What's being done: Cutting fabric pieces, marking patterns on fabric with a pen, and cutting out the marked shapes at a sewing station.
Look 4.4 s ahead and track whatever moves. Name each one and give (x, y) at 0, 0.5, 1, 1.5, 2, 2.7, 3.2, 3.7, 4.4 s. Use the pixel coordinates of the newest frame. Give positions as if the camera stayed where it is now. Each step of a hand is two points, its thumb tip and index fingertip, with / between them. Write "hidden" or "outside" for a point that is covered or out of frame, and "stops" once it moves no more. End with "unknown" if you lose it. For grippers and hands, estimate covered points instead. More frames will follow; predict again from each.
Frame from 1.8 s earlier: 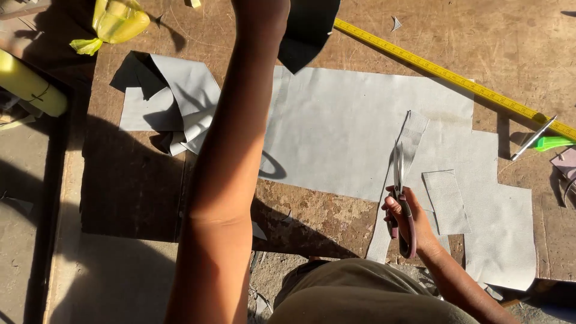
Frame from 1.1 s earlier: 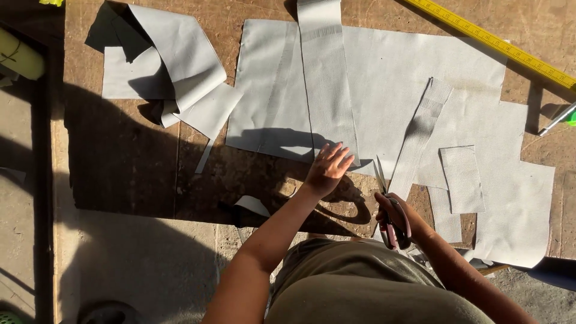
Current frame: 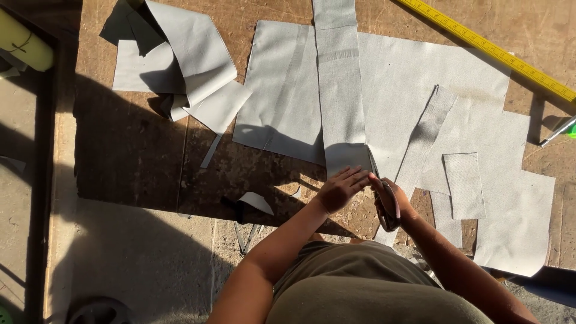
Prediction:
scissors with maroon handles: (382, 189) (398, 167) (409, 154) (413, 172) (404, 191) (450, 201) (468, 205) (463, 192) (456, 199)
long black and grey fabric strip: (340, 93) (343, 101) (357, 153) (357, 147) (361, 145) (401, 169) (414, 192) (405, 208) (402, 168)
left hand: (363, 186)/(370, 178) (362, 200)/(369, 195) (357, 190)/(351, 150) (337, 161)/(326, 138) (353, 158)/(330, 135) (397, 194)/(382, 136) (416, 215)/(417, 152) (409, 227)/(418, 164) (409, 183)/(397, 133)
right hand: (371, 179)/(372, 190) (381, 163)/(390, 162) (373, 166)/(389, 155) (393, 179)/(395, 162) (395, 203)/(393, 200) (448, 225)/(426, 193) (464, 233)/(442, 201) (454, 207)/(440, 181) (454, 223)/(439, 207)

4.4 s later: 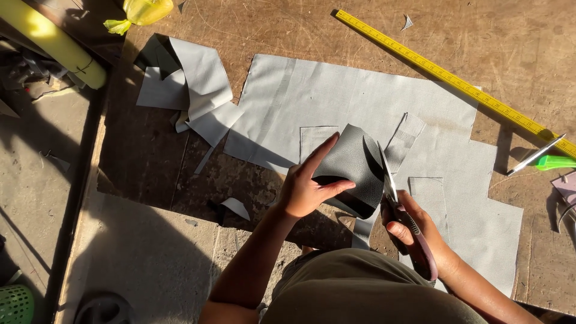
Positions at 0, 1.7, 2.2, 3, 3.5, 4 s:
scissors with maroon handles: (398, 205) hidden hidden (305, 161) (209, 84) hidden
long black and grey fabric strip: (349, 173) (106, 105) (163, 96) (139, 67) (139, 67) hidden
bunch of grey and black fabric offcuts: (191, 88) (191, 88) (187, 76) (59, 156) (47, 269) (14, 238)
left hand: (351, 186)/(334, 139) (38, 117)/(13, 100) (222, 117)/(214, 95) (5, 177)/(20, 175) outside (12, 243)/(17, 237)

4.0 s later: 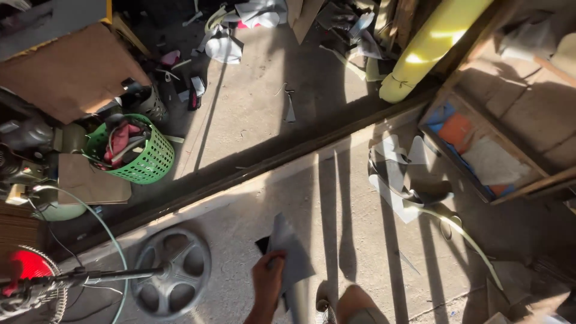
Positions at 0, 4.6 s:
right hand: (520, 264)/(523, 256) outside

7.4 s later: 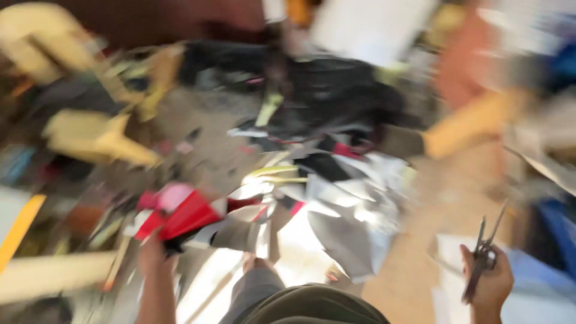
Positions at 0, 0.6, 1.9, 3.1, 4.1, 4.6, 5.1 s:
scissors with maroon handles: (481, 257) (206, 112) outside hidden hidden hidden hidden
red fabric with white backing: (178, 216) (119, 234) (131, 218) (124, 189) (127, 192) (100, 190) (131, 196)
left hand: (177, 251)/(162, 228) (111, 241)/(115, 245) (126, 217)/(143, 220) (119, 187)/(133, 192) (128, 198)/(137, 197) (96, 197)/(105, 199) (135, 194)/(140, 198)
right hand: (463, 248)/(483, 246) (238, 124)/(241, 115) outside unknown

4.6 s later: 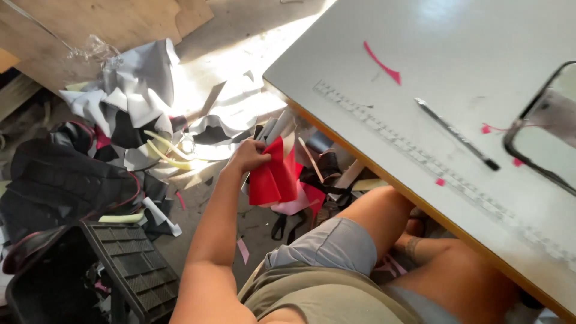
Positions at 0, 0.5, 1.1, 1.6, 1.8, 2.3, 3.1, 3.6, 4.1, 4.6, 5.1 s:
red fabric with white backing: (274, 174) (276, 179) (240, 135) (403, 64) (416, 89) (406, 69) (437, 97) (428, 74) (434, 107) (437, 87) (441, 92)
black ballpoint pen: (456, 135) (455, 88) (423, 21) (544, 151) outside (410, 121) (560, 58) (555, 159) outside outside hidden
left hand: (273, 158)/(270, 155) (266, 174)/(269, 172) (219, 111)/(225, 101) (412, 6)/outside (440, 28)/(451, 1) (284, 93)/(280, 81) (437, 34)/(440, 34) (382, 139)/(393, 142) (376, 189)/(369, 194) (400, 228)/(476, 202) unknown

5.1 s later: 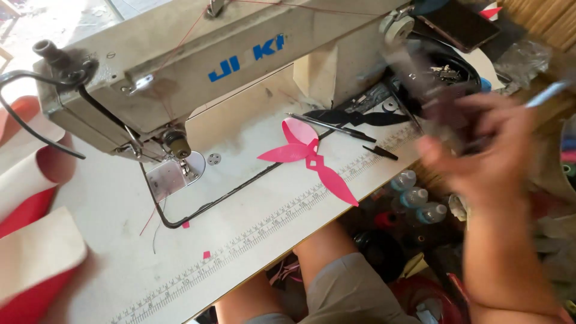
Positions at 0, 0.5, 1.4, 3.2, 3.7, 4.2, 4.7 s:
scissors with maroon handles: (436, 99) (494, 16) (489, 30) hidden hidden hidden hidden
red fabric with white backing: (106, 261) (117, 253) (144, 233) hidden hidden (186, 208) (84, 272)
black bow-shaped pattern template: (356, 118) (356, 118) (356, 118) hidden hidden (296, 130) (235, 231)
right hand: (423, 137)/(475, 117) (477, 32)/(521, 18) (572, 85)/(529, 72) unknown

